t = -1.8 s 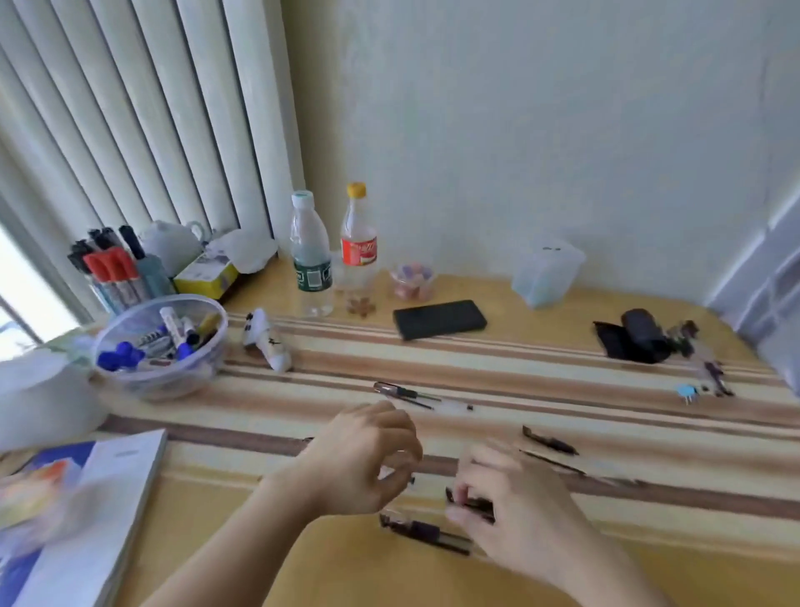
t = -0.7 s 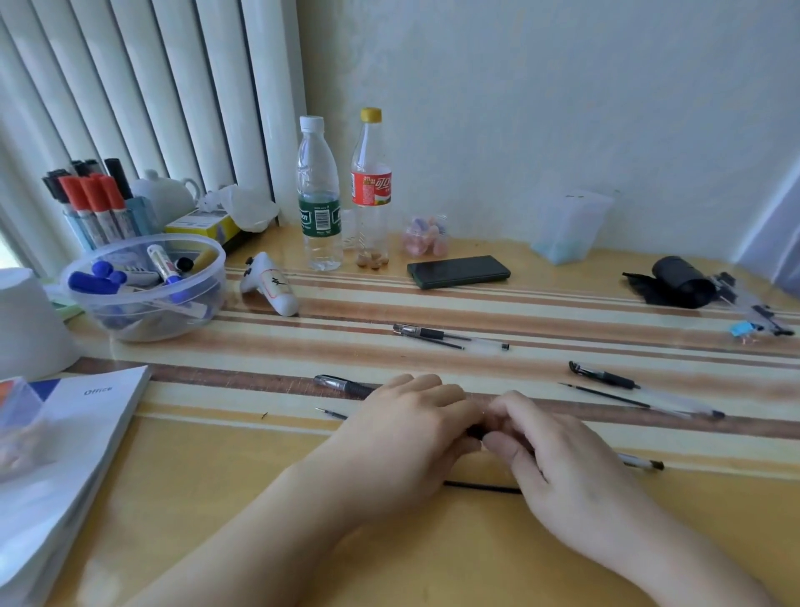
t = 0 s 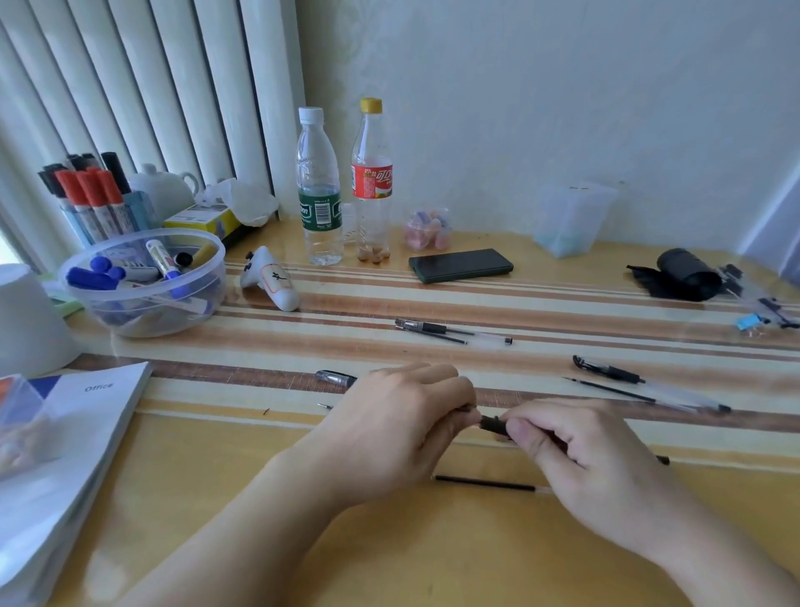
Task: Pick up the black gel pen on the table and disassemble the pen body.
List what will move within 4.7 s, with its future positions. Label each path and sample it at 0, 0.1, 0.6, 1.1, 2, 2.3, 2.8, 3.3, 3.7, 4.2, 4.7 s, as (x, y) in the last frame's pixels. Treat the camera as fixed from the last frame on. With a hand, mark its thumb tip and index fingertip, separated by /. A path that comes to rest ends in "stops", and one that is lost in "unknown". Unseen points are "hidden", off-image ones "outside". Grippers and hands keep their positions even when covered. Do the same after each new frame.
black gel pen: (506, 429) (508, 423) (525, 426) (535, 430) (566, 449) (558, 471) (574, 437) (589, 395) (589, 410) (595, 407) (589, 415)
black ink refill: (500, 484) (500, 484) (500, 484) (500, 484) (500, 484) (500, 484) (496, 446) (482, 388) (491, 399) (490, 403) (494, 409)
pen cap with black clip: hidden hidden (438, 397) (415, 379) (399, 445) (402, 446) (410, 430) hidden hidden hidden hidden
left hand: (472, 405)/(460, 418) (475, 397)/(457, 417) (463, 386)/(419, 419) (454, 398)/(447, 408) (423, 478)/(405, 488) (433, 483)/(417, 479) (448, 437)/(444, 439) (413, 387)/(411, 397) (421, 395)/(420, 405) (423, 394)/(417, 404) (430, 401)/(421, 414)
right hand: (509, 417)/(508, 448) (509, 421)/(494, 434) (503, 428)/(526, 427) (508, 435)/(501, 424) (548, 511)/(535, 468) (541, 497)/(528, 483) (541, 470)/(532, 462) (573, 400)/(544, 389) (558, 403)/(530, 399) (562, 400)/(544, 409) (559, 417)/(535, 418)

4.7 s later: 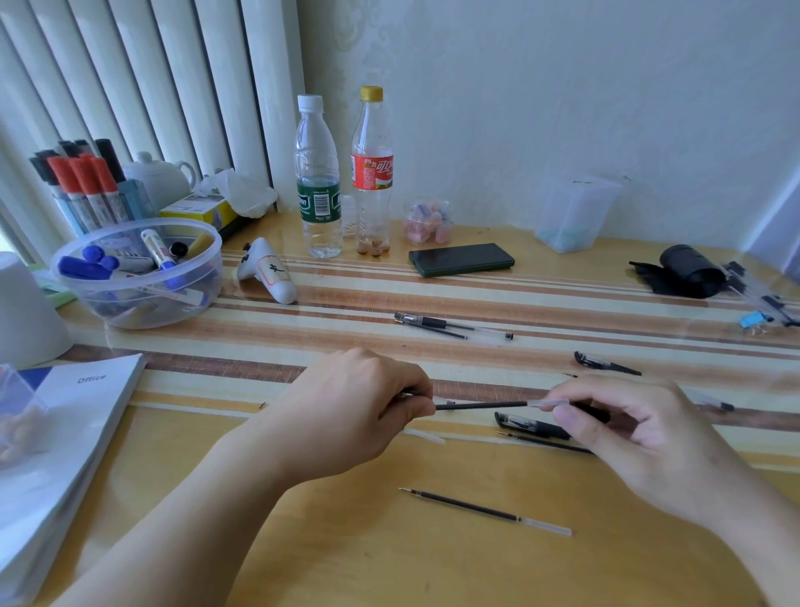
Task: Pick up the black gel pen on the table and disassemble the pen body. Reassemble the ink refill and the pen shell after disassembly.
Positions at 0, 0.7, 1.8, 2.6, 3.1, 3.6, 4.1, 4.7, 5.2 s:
black gel pen: (592, 412) (553, 444) (532, 431) (505, 439) (531, 435) (548, 419) (547, 418) (526, 432) (492, 474)
black ink refill: (495, 404) (501, 438) (486, 424) hidden hidden hidden hidden hidden hidden
pen cap with black clip: hidden hidden (448, 405) (449, 420) (444, 397) (438, 375) (448, 397) (460, 419) (419, 473)
left hand: (430, 396)/(420, 409) (490, 425)/(468, 422) (500, 444)/(458, 418) (491, 447)/(460, 424) (491, 427)/(473, 436) (457, 374)/(468, 385) (462, 401)/(466, 402) (481, 427)/(504, 388) (364, 362)/(386, 347)
right hand: (562, 413)/(537, 414) (513, 446)/(498, 441) (522, 436)/(490, 413) (503, 445)/(512, 447) (510, 436)/(520, 437) (535, 423)/(524, 425) (530, 423)/(526, 420) (515, 431)/(505, 432) (478, 485)/(467, 471)

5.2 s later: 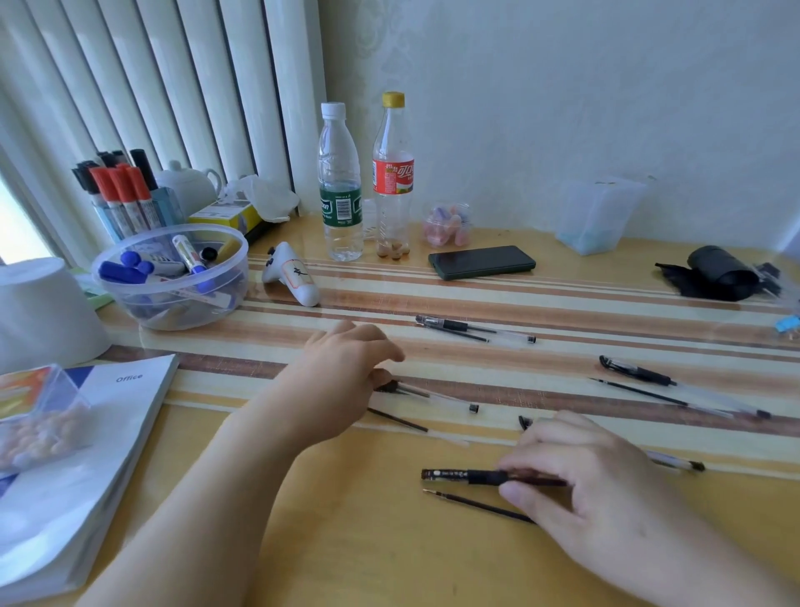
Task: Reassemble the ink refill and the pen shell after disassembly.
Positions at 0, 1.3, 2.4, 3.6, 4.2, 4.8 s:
black gel pen: (519, 478) (517, 498) stops
black gel pen: (410, 392) (534, 409) (536, 405) (582, 392) (566, 397) (582, 418)
black ink refill: (402, 422) (402, 422) (402, 422) (402, 422) (426, 409) (479, 386)
left hand: (387, 364)/(409, 350) (483, 389)/(470, 402) (489, 368)/(465, 419) (336, 363)/(334, 365) (393, 379)/(401, 387) (424, 366)/(432, 371)
right hand: (504, 489)/(492, 475) (577, 410)/(549, 425) (547, 413)/(549, 424) (575, 413)/(575, 412) (569, 404)/(549, 393) (560, 420)/(526, 390)

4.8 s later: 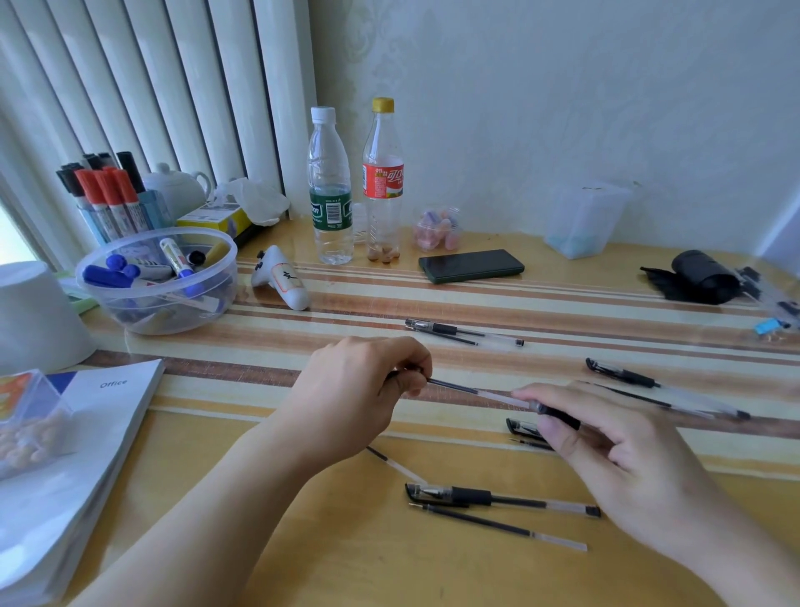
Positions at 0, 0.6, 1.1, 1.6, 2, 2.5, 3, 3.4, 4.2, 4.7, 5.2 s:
black gel pen: (568, 421) (560, 439) (550, 400) (544, 420) (543, 430) (533, 431) (536, 435) (530, 429) (523, 420) (546, 417) (537, 426)
black ink refill: (468, 389) (468, 404) (520, 363) (507, 395) hidden hidden hidden hidden hidden hidden hidden
pen cap with black clip: hidden hidden (402, 373) (419, 387) (434, 405) (440, 410) (432, 401) (431, 400) (438, 392) (442, 388) (457, 404)
left hand: (413, 370)/(420, 375) (432, 380)/(432, 381) (469, 377)/(462, 350) (486, 395)/(485, 387) (492, 415)/(493, 407) (497, 422)/(498, 418) (488, 412)/(492, 409) (484, 408)/(485, 409) (478, 400)/(484, 379) (441, 399)/(458, 385) (454, 404)/(482, 399)
right hand: (546, 422)/(512, 393) (535, 429)/(505, 419) (548, 406)/(525, 389) (532, 424)/(511, 400) (511, 443)/(509, 410) (534, 424)/(519, 423) (511, 453)/(530, 433) (520, 433)/(531, 438) (536, 419)/(535, 443) (536, 421)/(536, 411) (532, 441)/(523, 428)

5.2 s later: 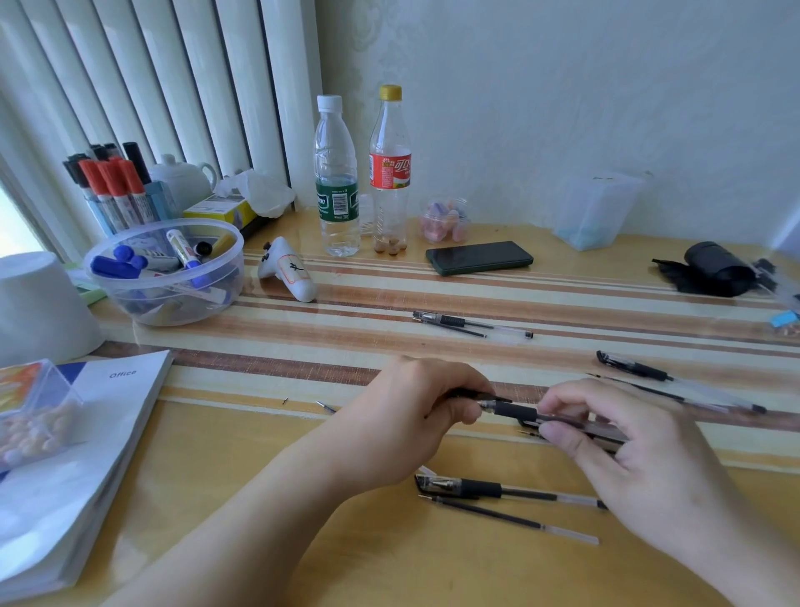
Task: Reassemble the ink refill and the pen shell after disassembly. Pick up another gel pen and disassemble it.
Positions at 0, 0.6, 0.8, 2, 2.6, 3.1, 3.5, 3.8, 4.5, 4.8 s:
black gel pen: (555, 418) (520, 427) (432, 388) (379, 387) stops
black gel pen: (534, 423) (534, 423) (534, 423) (597, 411) (546, 434) (561, 422) (561, 425) (548, 417) (682, 386) (621, 444)
black ink refill: hidden hidden hidden hidden hidden hidden hidden hidden (500, 371) (531, 436)
pen cap with black clip: (470, 395) (454, 397) (368, 364) hidden (346, 379) stops
pen cap with black clip: (531, 422) (531, 422) (531, 422) (534, 394) (485, 423) hidden hidden hidden hidden hidden
left hand: (464, 396)/(493, 391) (441, 396)/(472, 393) (372, 368)/(393, 372) (440, 388)/(436, 346) (513, 434)/(491, 426) (507, 404)/(475, 429) (497, 397)/(460, 427) (493, 391)/(461, 425) (428, 358)/(429, 383) (475, 410)/(478, 429)
right hand: (543, 434)/(534, 421) (512, 448)/(501, 412) (602, 375)/(590, 353) (584, 420)/(597, 423) (545, 423)/(527, 435) (556, 434)/(529, 411) (537, 439)/(557, 431) (550, 412)/(536, 426) (622, 383)/(617, 380) (567, 452)/(556, 458)

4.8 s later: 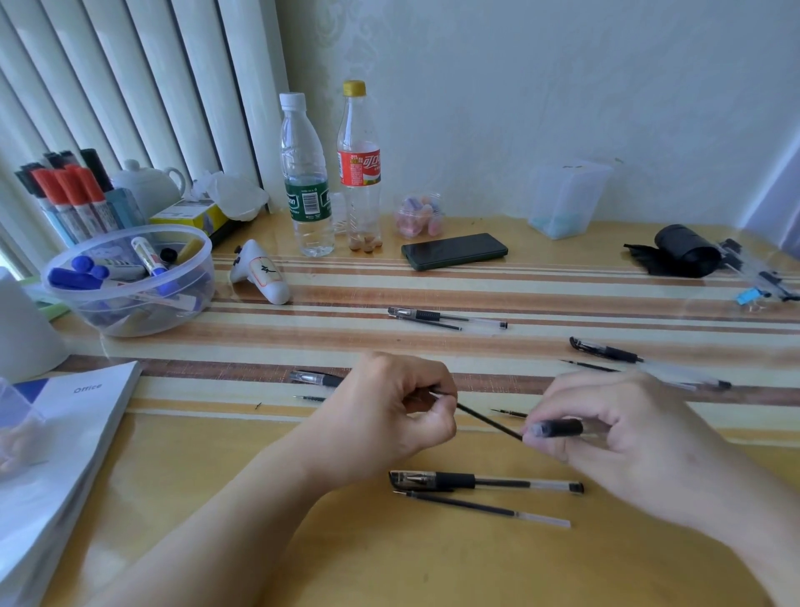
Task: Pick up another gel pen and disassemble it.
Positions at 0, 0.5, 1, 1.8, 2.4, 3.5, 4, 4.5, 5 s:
black gel pen: (580, 427) (593, 419) (601, 398) (568, 373) (580, 371) (537, 404) (537, 415) (501, 430) (525, 421)
black ink refill: (494, 424) (549, 435) (549, 435) (549, 435) (549, 435) (549, 435) (549, 435) hidden hidden
black ink refill: (515, 414) (524, 416) (542, 402) (492, 363) (491, 366) (490, 382) hidden hidden hidden
left hand: (445, 402)/(447, 421) (445, 387)/(444, 399) (456, 387)/(454, 391) (435, 362)/(431, 373) (434, 364)/(430, 375) (470, 374)/(466, 368) (489, 403)/(475, 398) (484, 428)/(480, 423) (478, 409)/(464, 416)
right hand: (531, 438)/(523, 444) (554, 447)/(559, 430) (564, 413)/(571, 417) (577, 364)/(550, 377) (579, 378)/(541, 366) (519, 409)/(501, 392) (506, 420)/(486, 405) (505, 430)/(483, 435) (501, 435)/(514, 425)

